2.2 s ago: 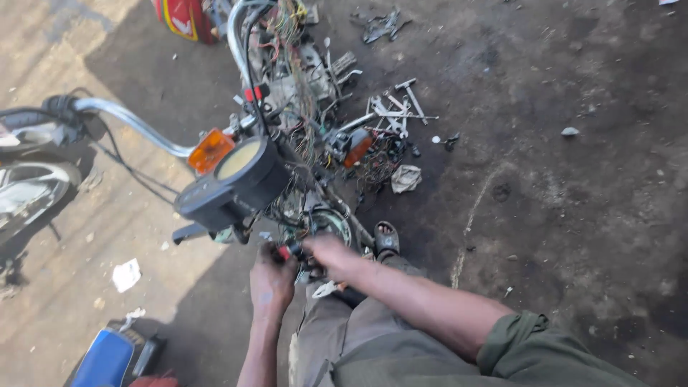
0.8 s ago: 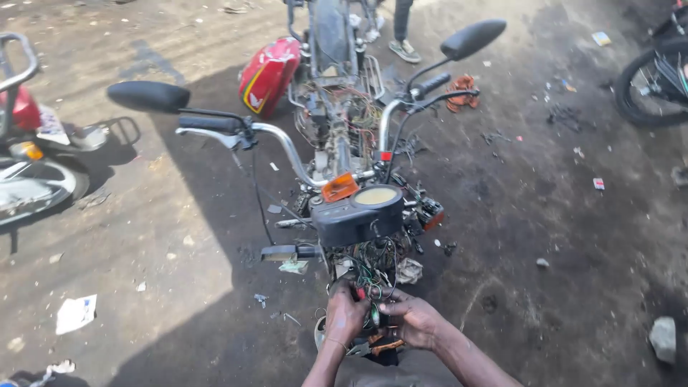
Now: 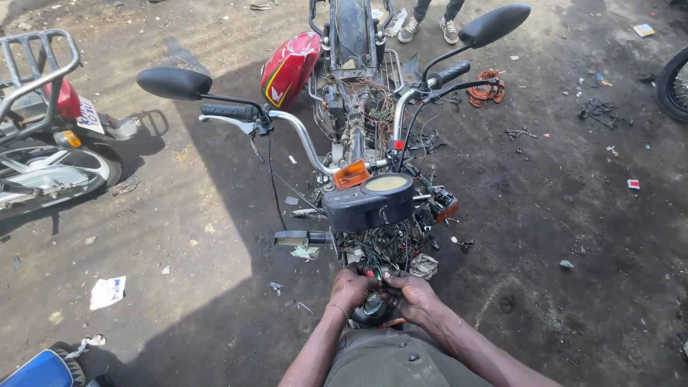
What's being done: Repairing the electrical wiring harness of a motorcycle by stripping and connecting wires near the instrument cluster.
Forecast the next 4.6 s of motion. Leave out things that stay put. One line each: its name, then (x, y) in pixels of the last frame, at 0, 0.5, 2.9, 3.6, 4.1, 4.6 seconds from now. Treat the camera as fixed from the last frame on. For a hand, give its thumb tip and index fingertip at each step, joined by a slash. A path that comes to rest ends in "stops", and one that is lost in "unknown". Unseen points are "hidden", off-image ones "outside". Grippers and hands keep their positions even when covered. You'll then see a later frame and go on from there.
black electrical tape roll: (388, 282) (394, 285) hidden hidden hidden (436, 279)
wire bundle with red connector: (370, 273) (373, 277) hidden (372, 277) (363, 274) (354, 272)
left hand: (378, 284)/(369, 276) (378, 286)/(373, 280) (372, 286)/(369, 280) (380, 278)/(378, 279) (368, 271)/(360, 275) (369, 271)/(356, 263)
right hand: (384, 278)/(384, 276) (390, 263)/(389, 267) (374, 275)/(375, 276) (378, 281)/(382, 292) (361, 306)/(367, 310) (445, 265)/(432, 277)

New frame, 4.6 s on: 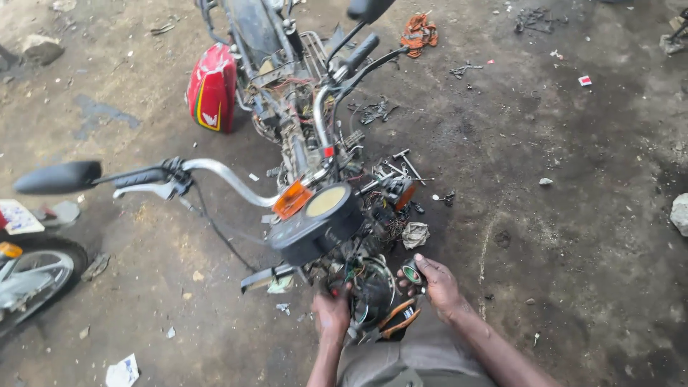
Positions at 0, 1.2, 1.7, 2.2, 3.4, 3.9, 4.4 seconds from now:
black electrical tape roll: (412, 273) hidden (445, 233) (458, 202) (431, 142) (426, 137) (417, 119)
left hand: (348, 284)/(334, 279) (405, 253)/(397, 251) (441, 245)/(436, 242) (458, 213)/(454, 215) (428, 150)/(429, 154) (418, 145)/(420, 148) (411, 127)/(415, 129)
right hand: (416, 256)/(407, 272) (407, 233)/(406, 243) (458, 241)/(450, 245) (482, 203)/(470, 207) (446, 143)/(435, 148) (439, 138)/(429, 143) (427, 119)/(418, 124)

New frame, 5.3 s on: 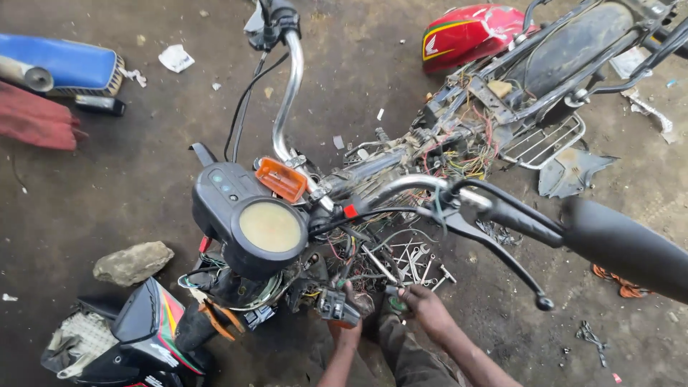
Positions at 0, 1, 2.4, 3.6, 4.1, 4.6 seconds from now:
black electrical tape roll: (397, 302) hidden hidden hidden hidden (437, 313)
left hand: (332, 293)/(337, 279) (339, 276)/(342, 273) (363, 277)/(370, 260) (366, 270)/(358, 271) (344, 289)/(340, 277) (336, 276)/(330, 279)
right hand: (398, 293)/(399, 304) (352, 262)/(349, 260) (379, 260)/(378, 269) (379, 266)/(383, 263) (440, 231)/(435, 237) (436, 294)/(433, 294)

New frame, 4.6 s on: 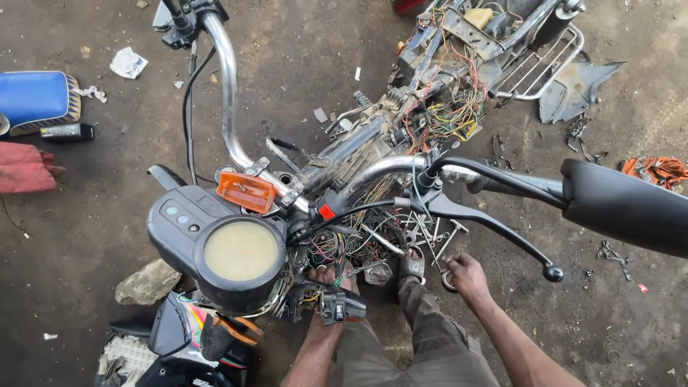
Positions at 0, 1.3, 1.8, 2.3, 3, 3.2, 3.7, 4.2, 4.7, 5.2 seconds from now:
black electrical tape roll: (450, 281) hidden hidden hidden (389, 285) (387, 277) (372, 267) (366, 264) (360, 262) (354, 259)
loose yellow wire: hidden hidden hidden outside (420, 363) (434, 344) (433, 353) (425, 355) (417, 349) (416, 346)
left hand: (341, 265)/(335, 269) (363, 273)/(355, 279) (337, 273)/(333, 279) (360, 273)/(353, 279) (365, 268)/(361, 271) (362, 266)/(362, 267) (362, 273)/(359, 264) (361, 276)/(349, 263) (351, 276)/(346, 272) (369, 273)/(350, 263)

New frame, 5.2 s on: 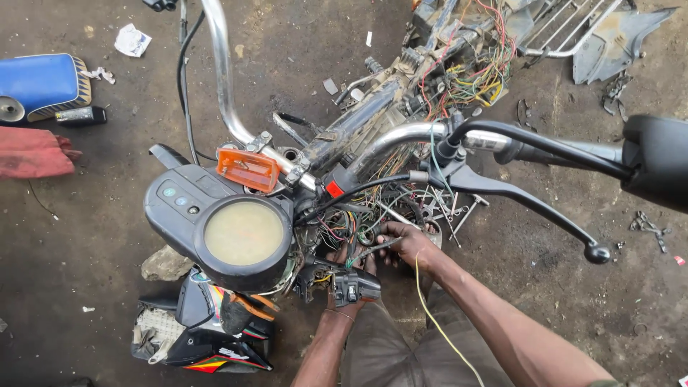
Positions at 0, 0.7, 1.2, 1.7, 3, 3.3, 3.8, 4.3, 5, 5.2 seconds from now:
black electrical tape roll: (368, 234) (372, 236) (375, 238) hidden hidden hidden (385, 255) hidden hidden hidden
loose yellow wire: (434, 322) (454, 317) (436, 314) (435, 316) (443, 319) (436, 323) (449, 316) (459, 316) (389, 310) (388, 310)
left hand: (383, 249)/(364, 239) (371, 255)/(366, 245) (372, 264)/(377, 243) (367, 253)/(371, 254) (383, 253)/(379, 248) (380, 259)/(379, 256) (380, 249)/(374, 252) (384, 241)/(386, 239) (385, 236)/(376, 241) (374, 230)/(381, 236)
right hand: (377, 239)/(378, 240) (381, 253)/(389, 260) (382, 251)/(382, 242) (371, 241)/(378, 254) (381, 246)/(383, 244) (363, 223)/(370, 244) (381, 246)/(381, 252) (389, 262)/(400, 250) (381, 261)/(385, 252) (376, 261)/(377, 246)

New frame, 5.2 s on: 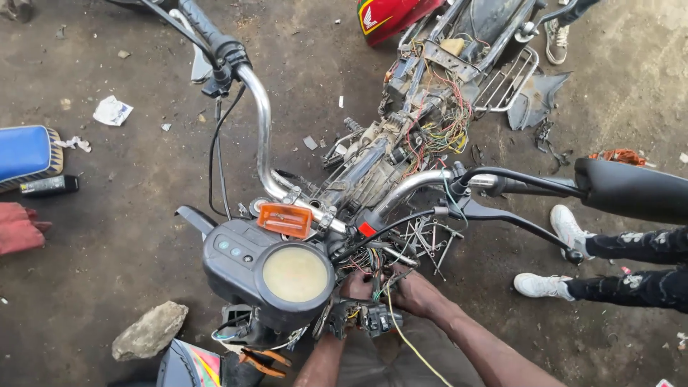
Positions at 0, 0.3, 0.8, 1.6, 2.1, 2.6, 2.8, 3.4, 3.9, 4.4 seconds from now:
black electrical tape roll: hidden hidden hidden hidden hidden hidden hidden (388, 354) (370, 364) (373, 364)
black handlebar switch with wires: (378, 319) (378, 319) (378, 319) (378, 319) (378, 319) (377, 326) (376, 338) (369, 335) (352, 344) (356, 344)
loose yellow wire: (405, 340) (395, 348) (402, 358) (416, 350) (426, 364) outside outside hidden hidden hidden
left hand: (371, 270)/(378, 275) (372, 277)/(369, 277) (364, 275)/(363, 261) (380, 283)/(379, 282) (387, 282)/(377, 289) (384, 327)/(378, 313) (366, 364)/(361, 343) (353, 365)/(339, 320) (330, 365)/(328, 331) (336, 367)/(330, 328)
right hand: (387, 295)/(386, 281) (372, 295)/(374, 285) (390, 305)/(381, 297) (427, 279)/(430, 284) (383, 275)/(382, 281) (383, 352)/(376, 304) (382, 369)/(375, 322) (382, 333)/(372, 316) (369, 343)/(360, 323) (370, 344)/(361, 324)

